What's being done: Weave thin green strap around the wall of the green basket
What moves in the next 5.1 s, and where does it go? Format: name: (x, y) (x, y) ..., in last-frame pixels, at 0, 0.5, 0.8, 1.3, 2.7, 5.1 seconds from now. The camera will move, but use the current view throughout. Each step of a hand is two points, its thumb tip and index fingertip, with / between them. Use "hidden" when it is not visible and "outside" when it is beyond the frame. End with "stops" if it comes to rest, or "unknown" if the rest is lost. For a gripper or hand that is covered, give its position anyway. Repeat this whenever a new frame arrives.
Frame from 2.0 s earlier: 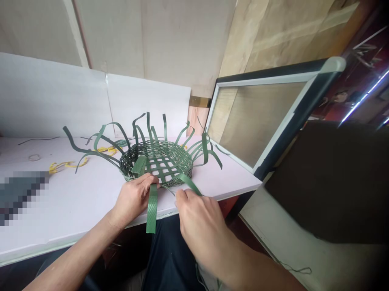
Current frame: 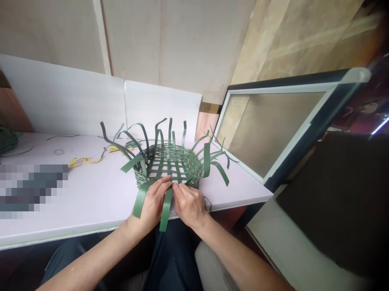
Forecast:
thin green strap: (174, 186) (174, 188) (179, 187) (190, 189) (237, 199) (236, 189)
left hand: (161, 194)/(174, 182) (163, 188)/(168, 190) (168, 187)/(177, 186) (175, 186)/(172, 189) (169, 183)/(167, 189) (166, 188)/(169, 188)
right hand: (178, 190)/(172, 187) (180, 193)/(175, 192) (184, 188)/(183, 192) (201, 191)/(197, 197) (275, 213)/(272, 222) (262, 188)/(260, 192)

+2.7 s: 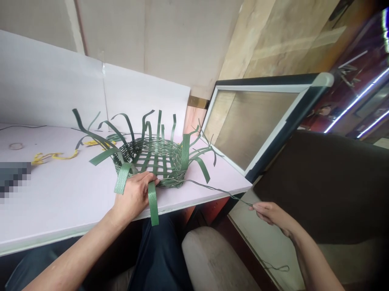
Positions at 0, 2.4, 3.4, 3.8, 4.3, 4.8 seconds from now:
thin green strap: (222, 192) (221, 182) (223, 183) (221, 183) (218, 180) (223, 183)
right hand: (253, 201)/(251, 210) (244, 180)/(243, 184) (254, 189)/(253, 194) (250, 190)/(254, 198) (245, 204)/(244, 208) (266, 197)/(262, 196)

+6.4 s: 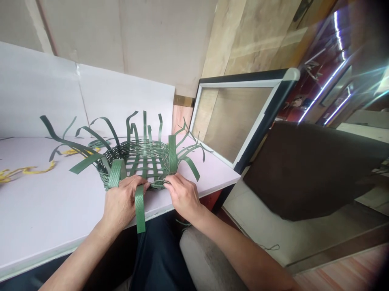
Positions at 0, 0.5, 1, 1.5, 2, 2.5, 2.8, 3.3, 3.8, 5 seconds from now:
thin green strap: (164, 183) (152, 188) (180, 167) (180, 186) (161, 183) (162, 190) (156, 188) (155, 186) (157, 185) (162, 185)
left hand: (147, 184)/(145, 187) (144, 184)/(144, 188) (146, 184)/(144, 188) (146, 184)/(145, 189) (147, 184)/(144, 188) (131, 207)/(137, 191) (154, 191)/(154, 174) (153, 181)/(149, 184) (155, 182)/(149, 189) unknown
right hand: (167, 182)/(165, 186) (163, 188)/(164, 193) (201, 171)/(200, 184) (188, 188)/(182, 183) (162, 185)/(161, 185) (161, 185)/(156, 188) (160, 185)/(153, 188) (157, 186)/(155, 191) (158, 189)/(152, 182) (167, 180)/(168, 186)

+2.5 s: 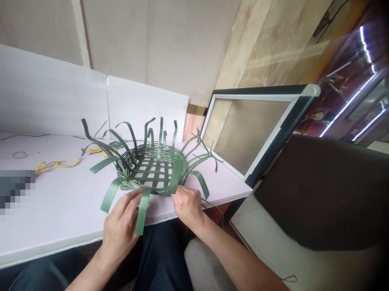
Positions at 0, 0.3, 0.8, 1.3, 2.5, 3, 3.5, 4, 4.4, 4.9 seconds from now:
thin green strap: (173, 194) (168, 191) (166, 189) (169, 189) (173, 189) (180, 206) (203, 188) (178, 188) (177, 185) (167, 191)
left hand: (144, 207)/(151, 192) (166, 194)/(168, 177) (165, 184)/(161, 187) (167, 185)/(161, 192) unknown
right hand: (172, 188)/(167, 192) (171, 189)/(165, 191) (169, 189)/(166, 194) (169, 193)/(164, 185) (178, 185)/(178, 190) (191, 216)/(190, 233) (216, 186)/(219, 194) (180, 187)/(176, 182) (182, 183)/(177, 187) (169, 190)/(165, 196)

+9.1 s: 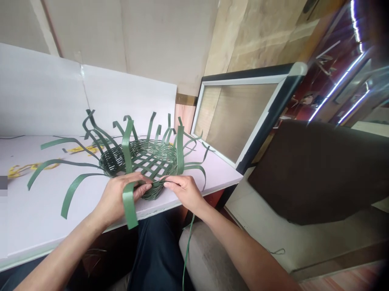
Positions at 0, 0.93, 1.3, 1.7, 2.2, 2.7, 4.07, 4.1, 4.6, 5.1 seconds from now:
green woven basket: (141, 164) (145, 162) (148, 163) (148, 164) (148, 163) (149, 163) (150, 168) stops
thin green strap: (162, 182) (158, 184) (161, 186) (166, 185) (183, 174) (183, 185) (149, 191) (149, 191) (154, 189) (162, 191)
left hand: (149, 185)/(149, 187) (157, 184)/(151, 190) (154, 181)/(152, 185) (157, 183)/(148, 192) (155, 183)/(145, 194) (155, 183)/(144, 195) (134, 192)/(136, 191) (131, 192)/(133, 188) (147, 194)/(151, 192) (149, 192)/(152, 191)
right hand: (163, 184)/(157, 183) (159, 188)/(154, 195) (165, 187)/(163, 191) (172, 182)/(175, 188) (202, 173)/(197, 185) (198, 191)/(189, 177) (162, 193)/(152, 187) (162, 193)/(152, 188) (160, 195)/(153, 190) (164, 190)/(165, 194)

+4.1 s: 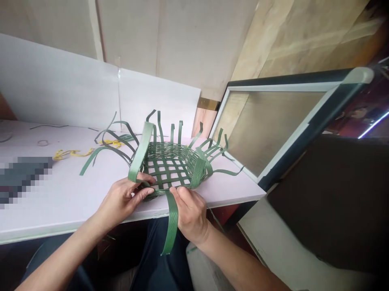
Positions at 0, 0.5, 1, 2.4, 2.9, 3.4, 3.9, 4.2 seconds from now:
thin green strap: (167, 191) (171, 190) (178, 193) (201, 197) (180, 191) (163, 191) (169, 190) (171, 192)
left hand: (150, 189)/(151, 186) (164, 193)/(168, 193) (166, 192)/(168, 192) (162, 194)/(166, 197) (164, 193)/(167, 196) (134, 198)/(141, 190) (159, 195)/(168, 195) (158, 194)/(170, 194)
right hand: (178, 196)/(169, 188) (176, 198)/(170, 191) (181, 193)/(180, 197) (215, 199)/(214, 208) (189, 194)/(180, 187) (175, 193)/(165, 193) (174, 194)/(167, 196) (180, 197)/(170, 192)

